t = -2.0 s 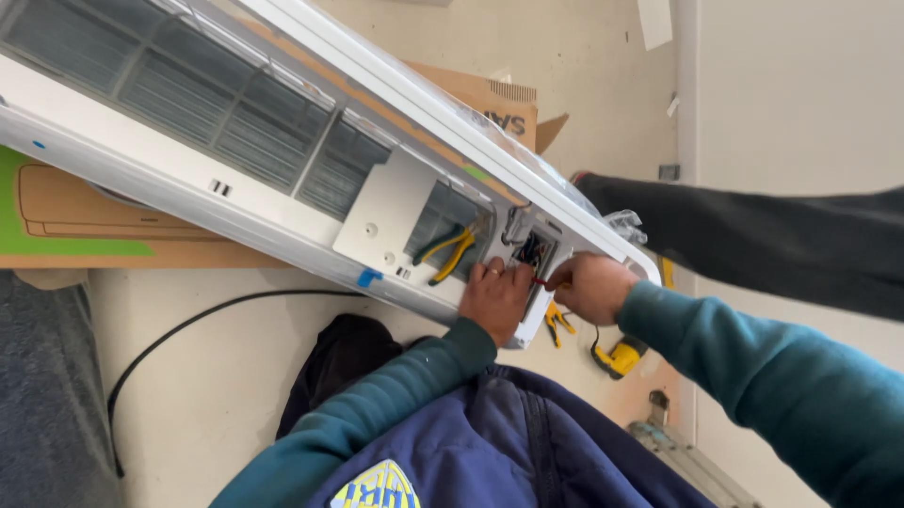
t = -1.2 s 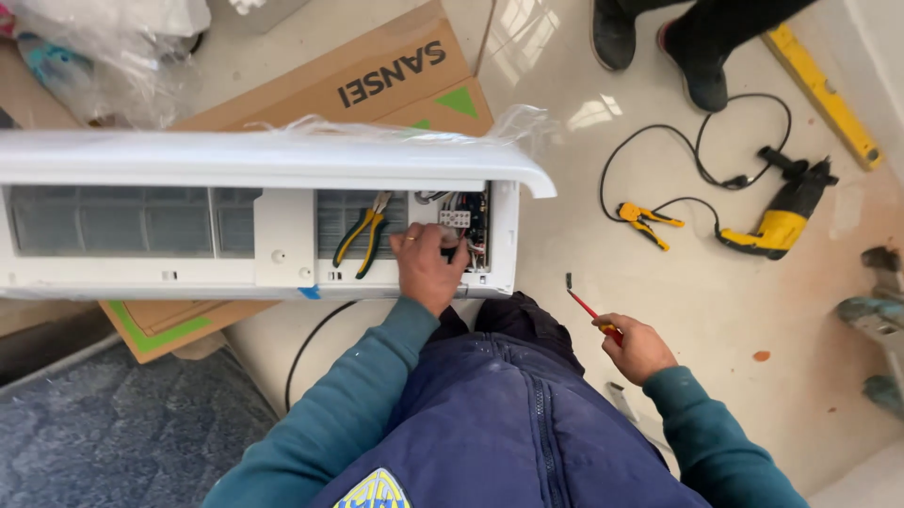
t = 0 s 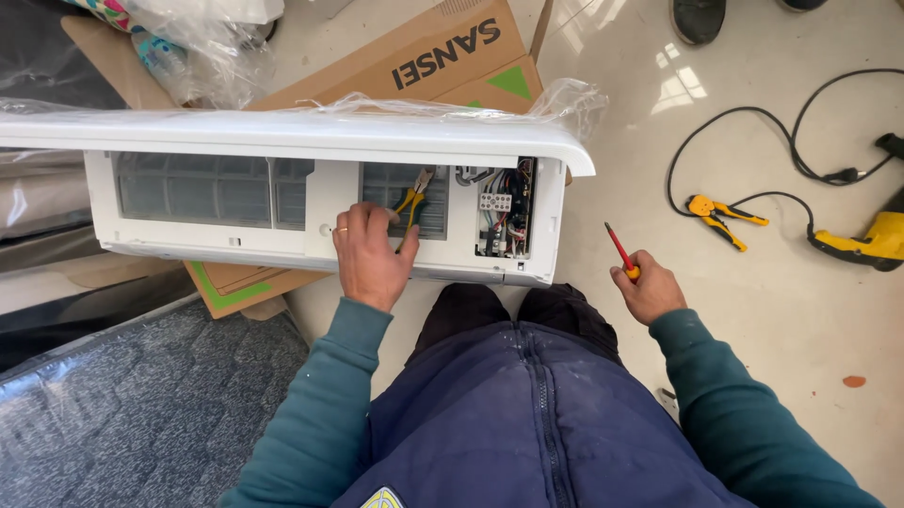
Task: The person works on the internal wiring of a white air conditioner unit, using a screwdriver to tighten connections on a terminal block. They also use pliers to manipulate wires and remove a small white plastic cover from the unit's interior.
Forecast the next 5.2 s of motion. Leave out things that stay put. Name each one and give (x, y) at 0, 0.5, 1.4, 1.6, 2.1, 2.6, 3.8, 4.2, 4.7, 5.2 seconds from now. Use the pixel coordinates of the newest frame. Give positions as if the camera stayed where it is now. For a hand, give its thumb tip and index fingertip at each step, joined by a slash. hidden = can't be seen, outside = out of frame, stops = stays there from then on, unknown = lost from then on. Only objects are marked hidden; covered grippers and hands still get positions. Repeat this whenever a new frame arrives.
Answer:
red and yellow screwdriver: (630, 267) (625, 256) (677, 305) (675, 314) (680, 323) (673, 319) (664, 301) (660, 288) (522, 281) (506, 275)
small white plastic cover: (331, 206) (331, 206) (389, 223) (491, 241) (513, 204) (514, 229) (514, 221) (512, 219) (499, 201) (494, 224)
white air conditioner unit: (318, 195) (318, 195) (318, 195) (318, 195) (319, 195) (327, 195) (337, 193) (341, 193) (328, 199) (318, 195)
left hand: (414, 232)/(394, 220) (395, 229)/(374, 222) (411, 262)/(362, 219) (509, 277)/(464, 236) (536, 225)/(485, 195) (524, 261)/(496, 202) (486, 240)/(489, 214) (487, 230)/(484, 212) (485, 199)/(475, 191) (489, 226)/(478, 192)
right hand: (613, 270)/(630, 272) (606, 262)/(623, 266) (662, 310)/(677, 312) (661, 317)/(675, 319) (667, 326)/(679, 328) (660, 322)/(672, 325) (652, 305)/(664, 303) (646, 292)/(658, 292) (514, 290)/(501, 252) (505, 283)/(490, 237)

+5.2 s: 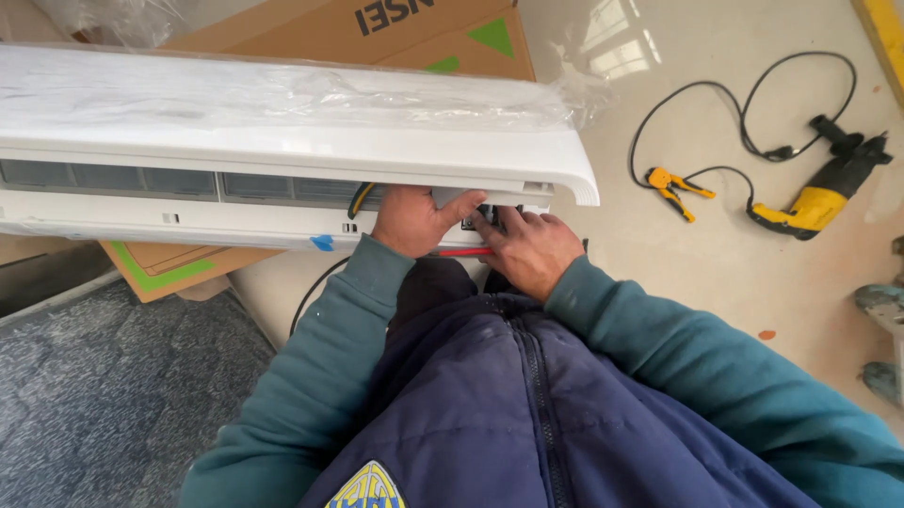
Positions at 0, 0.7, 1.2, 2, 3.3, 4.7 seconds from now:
red and yellow screwdriver: (492, 251) (490, 243) (501, 256) (512, 253) (529, 237) (513, 241)
small white plastic cover: (487, 198) (500, 211) (492, 204) (494, 207) (511, 164) (303, 206)
left hand: (482, 200)/(467, 159) (483, 214)/(467, 164) (481, 219)/(467, 171) (476, 222)/(463, 172) (471, 145)/(474, 115) (270, 236)/(272, 214)
right hand: (489, 259)/(475, 209) (490, 267)/(491, 232) (488, 267)/(499, 233) (503, 280)/(499, 240) (523, 249)/(537, 223) (513, 256)/(516, 238)

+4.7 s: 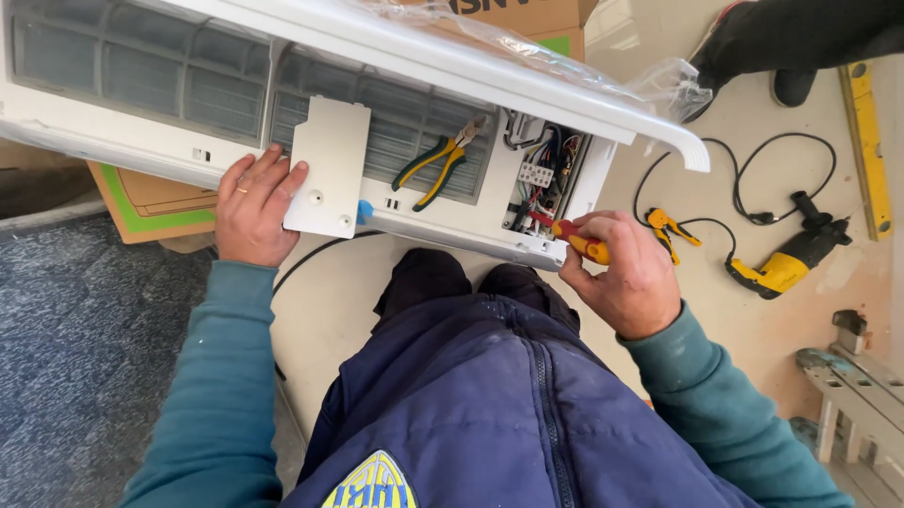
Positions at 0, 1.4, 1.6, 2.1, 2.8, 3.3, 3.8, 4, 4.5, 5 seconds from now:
red and yellow screwdriver: (572, 236) (560, 213) (539, 242) (546, 248) (558, 258) (559, 242) (576, 233) (567, 232) (574, 235) (584, 236)
left hand: (291, 191)/(304, 166) outside (535, 341)/(533, 328) (547, 249)/(564, 223) (543, 243)/(545, 215) (547, 240)/(541, 214) (520, 239)/(529, 201) (510, 228)/(517, 208) (497, 218)/(495, 209) (494, 214)/(495, 209)
right hand: (565, 251)/(581, 232) (561, 270)/(551, 237) (554, 270)/(550, 251) (544, 283)/(551, 241) (551, 266)/(559, 232) (542, 270)/(563, 221) (581, 256)/(579, 207) (570, 257)/(577, 220) (589, 264)/(592, 218) (584, 260)/(600, 226)

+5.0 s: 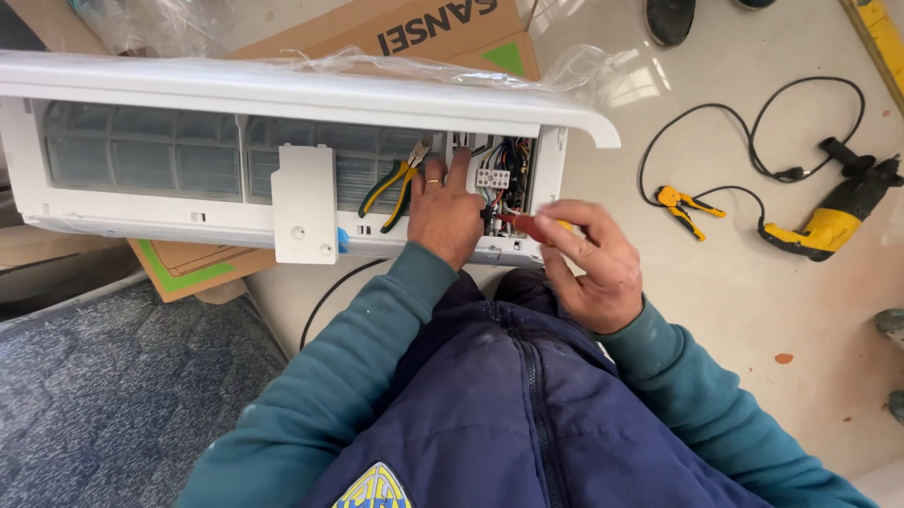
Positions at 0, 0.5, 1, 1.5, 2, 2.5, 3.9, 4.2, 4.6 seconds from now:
red and yellow screwdriver: (534, 226) (530, 229) (544, 220) (564, 227) (584, 219) (577, 218) (573, 237) (586, 239) (594, 241)
left hand: (475, 219)/(476, 215) (478, 228)/(479, 213) (474, 229)/(476, 214) (488, 229)/(495, 210) (486, 224)/(486, 200) (477, 227)/(479, 213) (474, 228)/(475, 217) (477, 231)/(475, 219) (489, 228)/(468, 214)
right hand: (545, 249)/(540, 213) (546, 253)/(539, 215) (551, 237)/(562, 197) (578, 243)/(596, 204) (606, 228)/(633, 188) (601, 220)/(624, 193) (572, 241)/(593, 231) (591, 242)/(614, 234) (598, 243)/(621, 235)

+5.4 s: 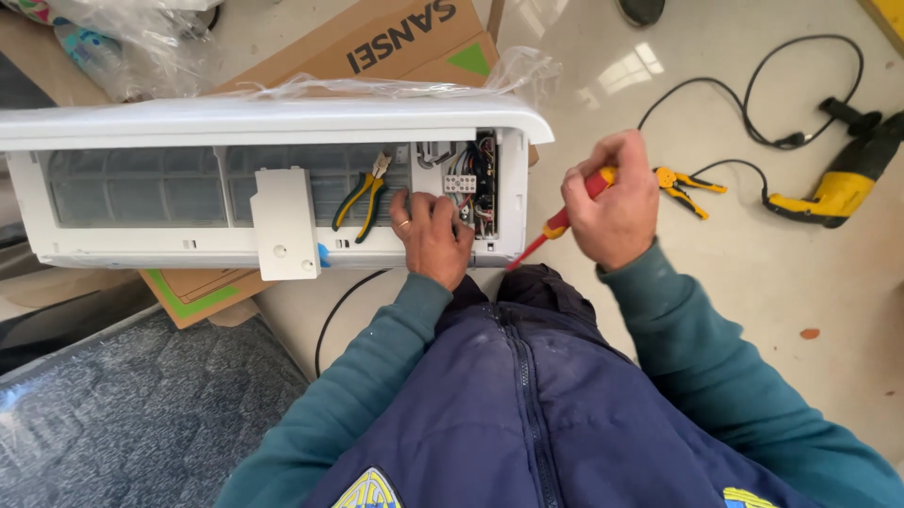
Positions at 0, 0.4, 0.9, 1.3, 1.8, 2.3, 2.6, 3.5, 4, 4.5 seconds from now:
red and yellow screwdriver: (562, 220) (487, 188) (527, 206) (560, 221) hidden hidden hidden hidden hidden hidden
right hand: (571, 169)/(595, 160) (481, 220)/(476, 216) (485, 226)/(479, 224) (490, 229)/(492, 227) (484, 229)/(485, 222) (484, 229)/(491, 229) (484, 226)/(485, 224) stops

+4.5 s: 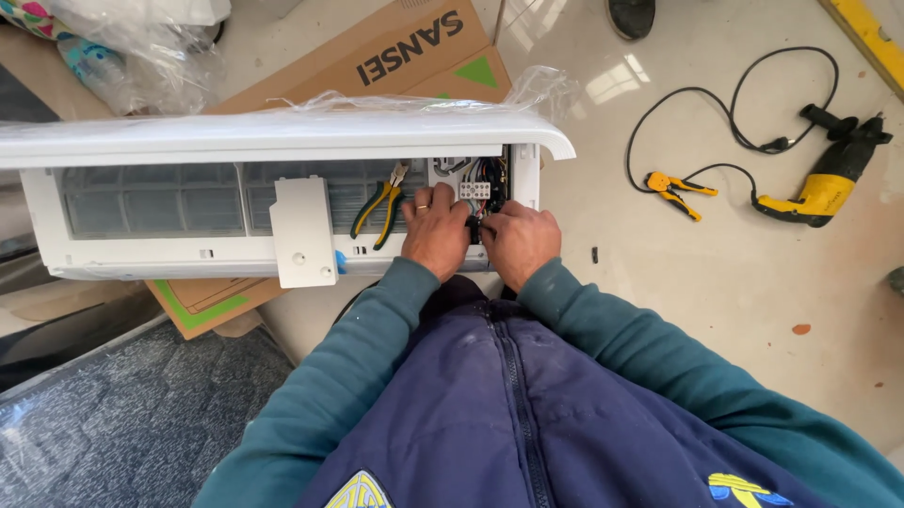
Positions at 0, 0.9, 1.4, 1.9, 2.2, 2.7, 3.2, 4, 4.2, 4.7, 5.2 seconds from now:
red and yellow screwdriver: hidden (533, 256) (482, 282) (476, 275) (524, 274) (547, 239) (538, 221) (552, 211) (550, 226) (500, 194) hidden
white air conditioner unit: (280, 195) (280, 195) (275, 184) (279, 197) (284, 189) (286, 187) (296, 180) (299, 178) (295, 180) stops
left hand: (462, 231)/(463, 218) (467, 263)/(475, 247) (463, 259)/(455, 209) (475, 263)/(468, 207) (482, 264)/(470, 202) (482, 262)/(471, 208) (491, 260)/(472, 196) (492, 233)/(469, 202) (485, 225)/(466, 199) (485, 224)/(470, 202) (488, 222)/(471, 205)
right hand: (483, 230)/(487, 227) (548, 253)/(559, 229) (489, 284)/(476, 278) (464, 294)/(485, 292) (531, 292)/(540, 272) (552, 250)/(553, 226) (543, 235)/(543, 218) (552, 226)/(557, 211) (549, 238)/(562, 229) (489, 212)/(507, 198) (490, 206)/(499, 202)

